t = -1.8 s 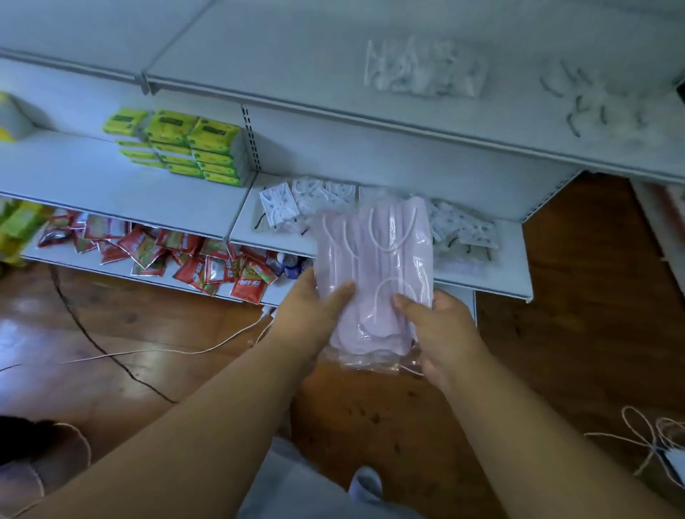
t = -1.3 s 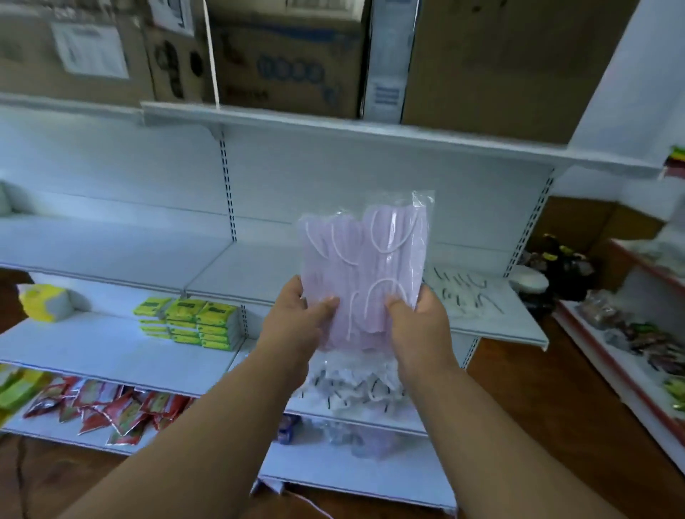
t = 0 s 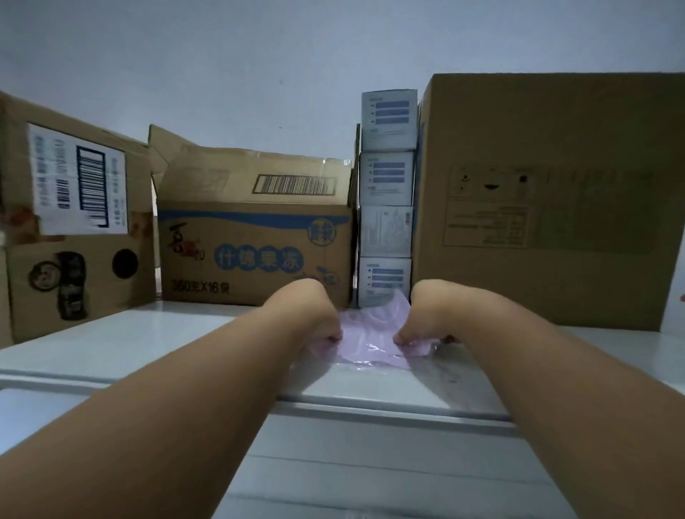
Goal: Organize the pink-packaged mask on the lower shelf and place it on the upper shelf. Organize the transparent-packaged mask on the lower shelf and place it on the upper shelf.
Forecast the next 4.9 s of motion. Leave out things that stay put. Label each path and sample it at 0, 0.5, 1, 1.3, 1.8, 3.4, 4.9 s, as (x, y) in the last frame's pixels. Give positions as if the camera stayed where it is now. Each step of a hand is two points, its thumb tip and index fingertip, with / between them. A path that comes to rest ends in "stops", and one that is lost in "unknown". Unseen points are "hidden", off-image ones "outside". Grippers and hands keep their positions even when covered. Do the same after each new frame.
bunch of pink packaged masks: (371, 334) (364, 358) (364, 358) (364, 358) hidden hidden hidden
left hand: (330, 335)/(320, 330) (307, 316)/(305, 298) outside outside outside outside outside
right hand: (407, 341)/(423, 344) (376, 319)/(392, 313) outside outside outside outside outside

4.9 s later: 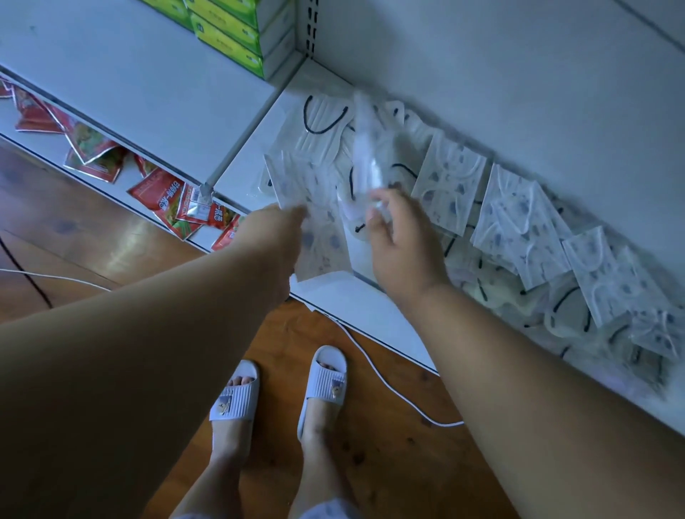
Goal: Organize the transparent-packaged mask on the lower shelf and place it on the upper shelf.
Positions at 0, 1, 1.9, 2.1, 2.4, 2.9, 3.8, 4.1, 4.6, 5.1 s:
bunch of patterned masks in transparent packets: (310, 214) (407, 236) (459, 296) (451, 291) (456, 293) (452, 296) (443, 293) (442, 293) (454, 286) (501, 304)
left hand: (300, 199)/(306, 210) (397, 242)/(394, 242) (446, 276)/(432, 285) (431, 291)/(418, 281) (428, 290)/(423, 285) (423, 291)/(422, 289) (417, 289)/(417, 282) (407, 290)/(406, 276) (422, 280)/(420, 269) (455, 271)/(451, 275)
right hand: (369, 212)/(368, 201) (409, 287)/(404, 289) (467, 307)/(451, 287) (469, 273)/(467, 243) (477, 274)/(486, 247) (493, 276)/(489, 262) (460, 279)/(446, 253) (470, 284)/(472, 256) (476, 272)/(473, 234) (482, 335)/(476, 308)

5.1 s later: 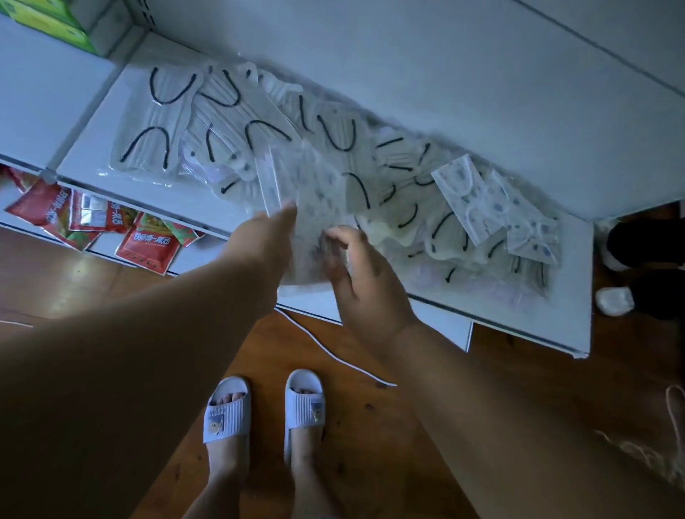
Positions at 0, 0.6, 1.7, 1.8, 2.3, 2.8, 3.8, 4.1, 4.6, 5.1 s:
bunch of patterned masks in transparent packets: (305, 209) (397, 261) (445, 260) (444, 258) (443, 256) (437, 257) (482, 400) (477, 477) outside hidden
left hand: (293, 200)/(299, 208) (415, 279)/(406, 272) (458, 273)/(451, 263) (457, 271)/(450, 263) (454, 270)/(450, 264) (448, 267)/(435, 256) (531, 445)/(493, 398) (475, 484)/(468, 486) unknown
right hand: (331, 255)/(326, 234) (454, 254)/(453, 230) (499, 271)/(504, 243) (504, 275)/(512, 244) (503, 261)/(502, 255) (485, 233)/(475, 230) (543, 420)/(519, 405) outside/(512, 500) unknown

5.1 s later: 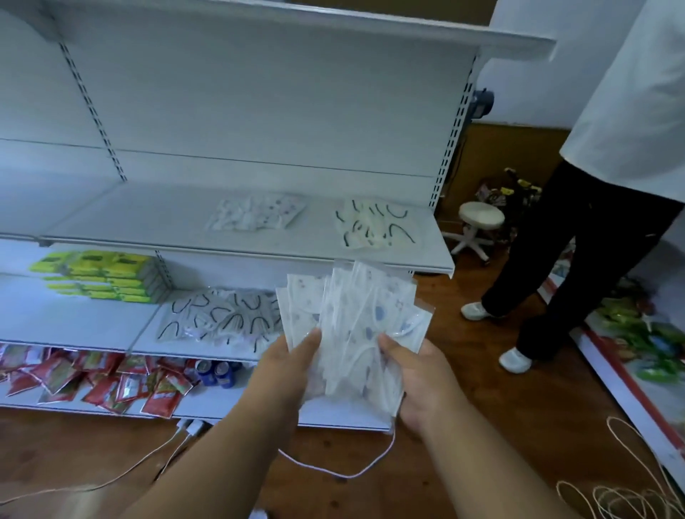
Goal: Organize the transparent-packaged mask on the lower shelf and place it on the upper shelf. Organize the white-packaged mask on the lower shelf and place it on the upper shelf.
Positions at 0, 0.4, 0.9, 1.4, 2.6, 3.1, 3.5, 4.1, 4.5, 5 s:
bunch of patterned masks in transparent packets: (353, 334) (294, 249) (252, 222) (258, 196) (255, 223) (255, 223) (255, 223) hidden hidden hidden
bunch of white packaged masks with black loops: (212, 307) (212, 307) (212, 307) (212, 307) (212, 307) (212, 307) (212, 307) (212, 307) (191, 313) (154, 329)
left hand: (322, 329)/(324, 328) (252, 254)/(250, 244) (208, 215)/(210, 214) (221, 185)/(218, 182) (206, 233)/(201, 218) (139, 313)/(147, 296) (111, 339)/(120, 325) (156, 350)/(159, 340) (165, 331)/(166, 337) (145, 342)/(146, 338)
right hand: (373, 339)/(372, 326) (325, 243)/(321, 240) (275, 213)/(273, 214) (284, 188)/(281, 187) (262, 225)/(281, 218) (173, 274)/(178, 274) (145, 309)/(152, 304) (194, 332)/(199, 319) (194, 323)/(197, 321) (163, 337)/(157, 335)

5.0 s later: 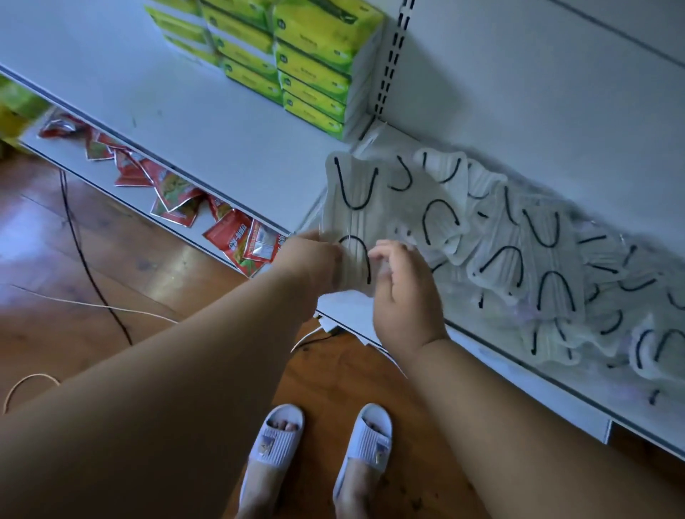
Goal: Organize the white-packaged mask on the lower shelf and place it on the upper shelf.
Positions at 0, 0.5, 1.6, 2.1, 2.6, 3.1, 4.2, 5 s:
bunch of white packaged masks with black loops: (355, 223) (272, 249) (326, 250) (340, 258) (393, 278) (446, 306) (453, 271) (467, 276)
white packaged mask with black loops: (441, 177) (441, 177) (435, 191) (413, 207) stops
left hand: (338, 251)/(344, 245) (257, 274)/(264, 265) (317, 258)/(323, 245) (332, 259)/(335, 251) (379, 278)/(385, 278) (436, 307)/(444, 307) (444, 268)/(442, 264) (472, 290)/(464, 274)
right hand: (388, 271)/(372, 254) (312, 224)/(312, 213) (397, 238)/(406, 211) (392, 256)/(406, 221) (485, 295)/(496, 277) (513, 319)/(508, 299) (491, 314)/(476, 305) (512, 298)/(507, 281)

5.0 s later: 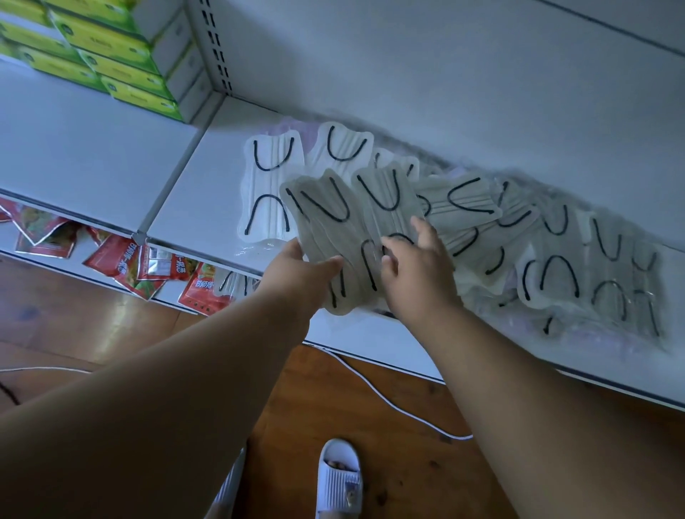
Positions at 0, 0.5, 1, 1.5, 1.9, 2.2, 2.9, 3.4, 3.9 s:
bunch of white packaged masks with black loops: (334, 241) (340, 234) (336, 248) (325, 279) (229, 333) (181, 377) (189, 331) (163, 385) (113, 514)
white packaged mask with black loops: (236, 284) (236, 284) (236, 284) (236, 284) (236, 284) (236, 284) (244, 256) (228, 356) (151, 506)
left hand: (340, 254)/(328, 239) (351, 254)/(349, 247) (326, 271)/(329, 247) (315, 291)/(325, 279) (225, 367)/(211, 364) (169, 397)/(173, 389) (185, 347)/(183, 341) (153, 412)/(153, 407) outside
right hand: (389, 255)/(385, 240) (381, 278)/(363, 257) (405, 257)/(414, 225) (399, 290)/(381, 279) (298, 344)/(282, 318) (182, 383)/(206, 374) (239, 296)/(237, 288) (232, 376)/(232, 366) outside

